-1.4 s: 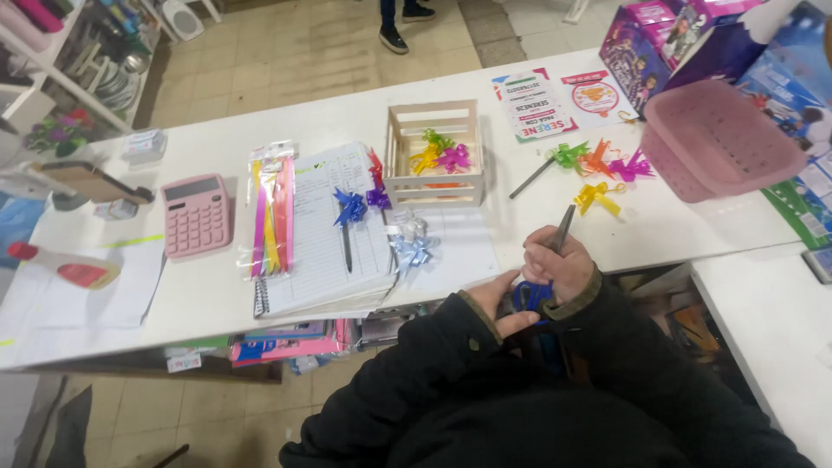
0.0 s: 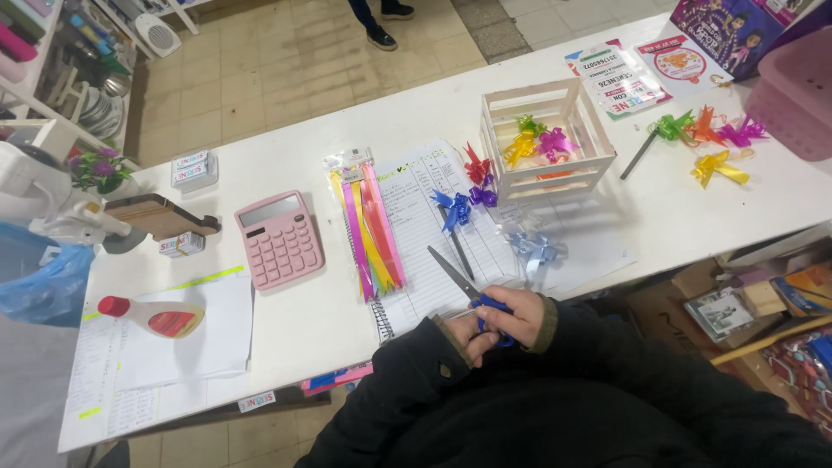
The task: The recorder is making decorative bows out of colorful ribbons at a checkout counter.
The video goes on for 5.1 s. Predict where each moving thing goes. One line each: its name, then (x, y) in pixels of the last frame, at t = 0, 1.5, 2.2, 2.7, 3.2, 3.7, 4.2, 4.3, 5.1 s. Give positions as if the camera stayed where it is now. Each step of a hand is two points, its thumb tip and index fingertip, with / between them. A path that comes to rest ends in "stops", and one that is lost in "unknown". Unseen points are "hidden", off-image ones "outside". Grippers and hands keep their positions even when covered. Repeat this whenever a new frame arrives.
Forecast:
blue-handled scissors: (478, 298) (444, 237) stops
light blue pull-bow ribbon: hidden hidden hidden hidden (387, 264) (387, 264) (385, 272) (383, 276) (317, 336)
clear pack of colorful ribbons: (367, 225) (367, 225) (381, 227) (387, 220) stops
left hand: (492, 337)/(493, 337) (368, 322)/(381, 318) (391, 297)/(375, 273) (387, 293)/(381, 274) (386, 294)/(381, 274) (389, 292)/(376, 278) (388, 294)/(383, 280) (380, 295)/(380, 281) (299, 342)/(298, 334)
right hand: (484, 313)/(480, 312) (423, 321)/(417, 315) (411, 305)/(401, 290) (401, 298)/(400, 278) (404, 295)/(405, 285) (391, 287)/(391, 281) (393, 300)/(391, 292) (399, 291)/(392, 281) (431, 295)/(414, 281)

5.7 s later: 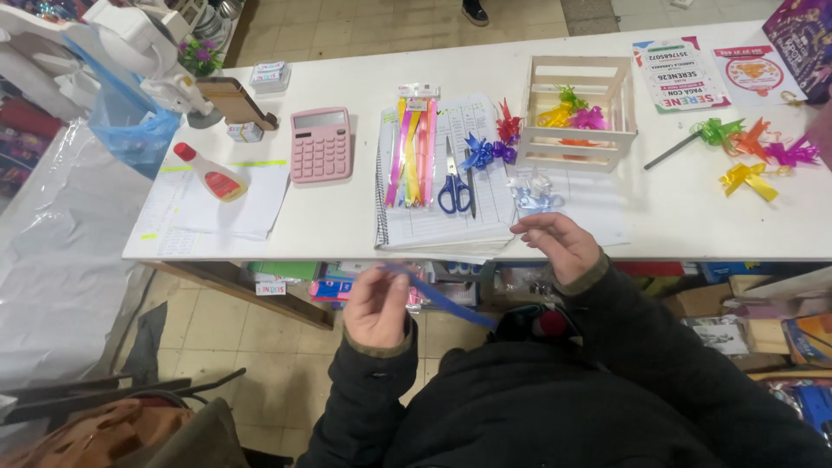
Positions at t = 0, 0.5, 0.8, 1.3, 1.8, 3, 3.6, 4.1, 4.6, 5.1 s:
light blue pull-bow ribbon: (435, 296) (524, 352) (485, 361) (409, 365) (391, 382) (387, 351) (382, 339) (377, 342) (441, 363) (499, 389)
left hand: (392, 285)/(382, 268) (518, 352)/(503, 313) (478, 357)/(470, 331) (395, 357)/(387, 346) (381, 363)/(381, 343) (397, 367)/(397, 357) (395, 353)/(390, 352) (393, 333)/(390, 332) (441, 351)/(447, 343) (494, 386)/(496, 373)
right hand: (536, 235)/(522, 224) (528, 336)/(523, 316) (495, 344)/(491, 325) (434, 393)/(425, 394) (395, 401)/(378, 400) (401, 390)/(394, 382) (415, 429)/(409, 422) outside (460, 355)/(455, 333) (501, 372)/(504, 364)

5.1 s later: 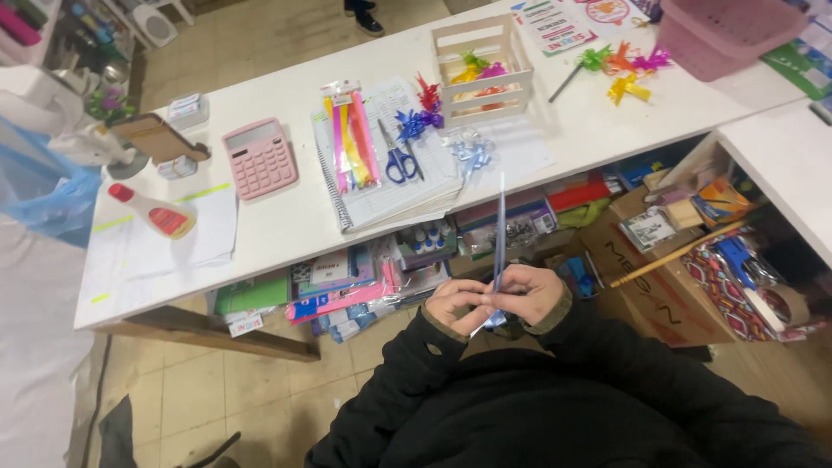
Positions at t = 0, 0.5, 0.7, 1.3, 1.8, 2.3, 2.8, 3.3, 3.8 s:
light blue pull-bow ribbon: (494, 315) (543, 308) (551, 308) (504, 321) (477, 342) (454, 316) (440, 324) (437, 335) (430, 338)
left hand: (489, 313)/(487, 303) (542, 300)/(542, 292) (550, 301)/(553, 293) (498, 310)/(509, 310) (480, 323)/(484, 312) (443, 297)/(448, 289) (435, 313)/(435, 302) (432, 313)/(435, 306) (428, 314)/(432, 310)
right hand: (491, 301)/(491, 293) (555, 286)/(551, 278) (560, 284)/(559, 279) (515, 290)/(510, 283) (486, 306)/(480, 295) (463, 303)/(458, 301) (440, 309)/(425, 298) (448, 321)/(449, 312) (476, 325)/(475, 333)

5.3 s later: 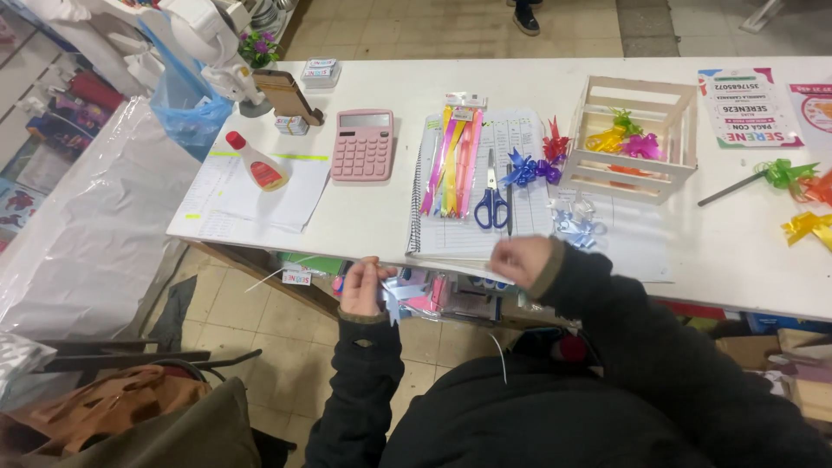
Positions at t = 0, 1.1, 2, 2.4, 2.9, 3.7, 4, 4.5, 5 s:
blue-handled scissors: (491, 198) (482, 181) (457, 261) (447, 260) (446, 270) (451, 261) (439, 260) (439, 310) (443, 257)
light blue pull-bow ribbon: (400, 294) (407, 288) (425, 292) (431, 294) (431, 298) (417, 280) (428, 288) (381, 228) (392, 248)
left hand: (366, 270)/(371, 260) (406, 257)/(407, 246) (429, 267)/(417, 265) (430, 277)/(419, 271) (431, 276)/(412, 274) (415, 258)/(398, 261) (423, 268)/(406, 269) (368, 222)/(356, 224) (383, 245)/(387, 232)
right hand: (492, 269)/(499, 270) (474, 197)/(499, 189) (454, 260)/(461, 283) (441, 266)/(452, 282) (434, 280)/(450, 291) (433, 275)/(470, 283) (417, 264)/(444, 272) (434, 325)/(453, 328) (438, 254)/(443, 293)

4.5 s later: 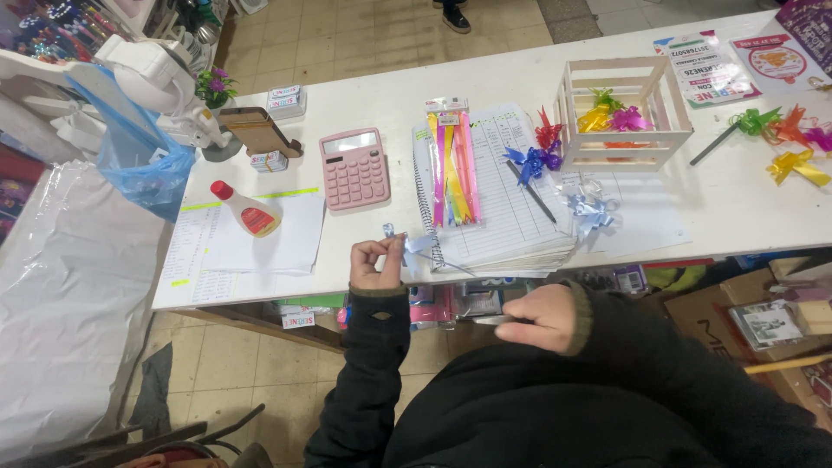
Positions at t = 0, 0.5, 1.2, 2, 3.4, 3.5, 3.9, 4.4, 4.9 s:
blue-handled scissors: (504, 320) (485, 264) (473, 290) (560, 265) (717, 232) (731, 200) (631, 183) (751, 152) (779, 172)
light blue pull-bow ribbon: (413, 247) (445, 265) (468, 300) (534, 267) (545, 150) (558, 122) (593, 122) stops
light blue ribbon bow: (591, 214) (591, 214) (591, 214) (591, 214) (591, 214) (591, 214) (585, 210) (688, 193) (748, 158)
left hand: (397, 244)/(384, 249) (427, 265)/(429, 251) (465, 303)/(469, 284) (542, 280)/(547, 271) (591, 147)/(589, 140) (595, 114)/(591, 108) (603, 110)/(607, 81) (703, 151)/(704, 143) (711, 247)/(711, 233)
right hand: (509, 337)/(522, 335) (482, 262)/(493, 300) (471, 298)/(480, 312) (553, 276)/(558, 279) (711, 236)/(720, 230) (726, 224)/(729, 222) (629, 205)/(634, 191) (738, 163)/(742, 168) (768, 180)/(766, 168)

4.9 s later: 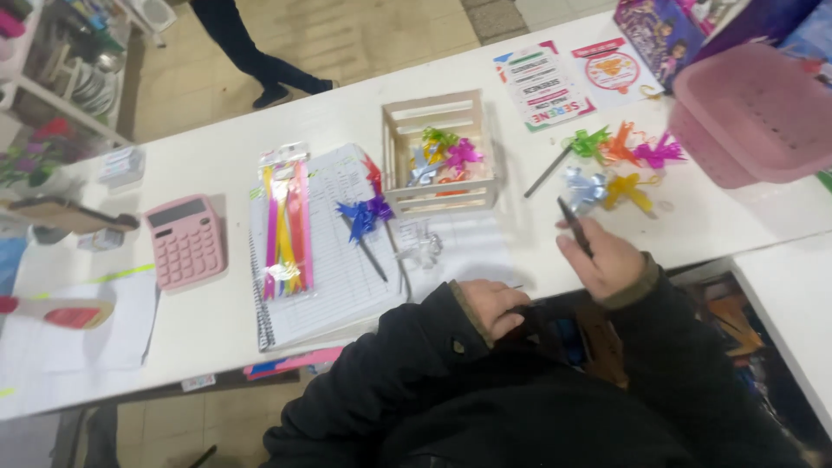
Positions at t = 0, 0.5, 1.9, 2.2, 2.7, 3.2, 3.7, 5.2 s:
blue-handled scissors: (576, 230) (383, 303) (355, 268) stops
left hand: (516, 315)/(521, 296) (303, 309)/(294, 294) (287, 306)/(276, 272) (286, 299)/(280, 272) (287, 299)/(281, 275) (293, 300)/(283, 275) (292, 300)/(286, 274) (271, 286)/(273, 280)
right hand: (567, 238)/(571, 222) (399, 309)/(385, 293) (292, 313)/(286, 303) (296, 312)/(291, 304) (300, 312)/(303, 296) (302, 312)/(296, 299) (302, 316)/(307, 298) (286, 303)/(285, 288)

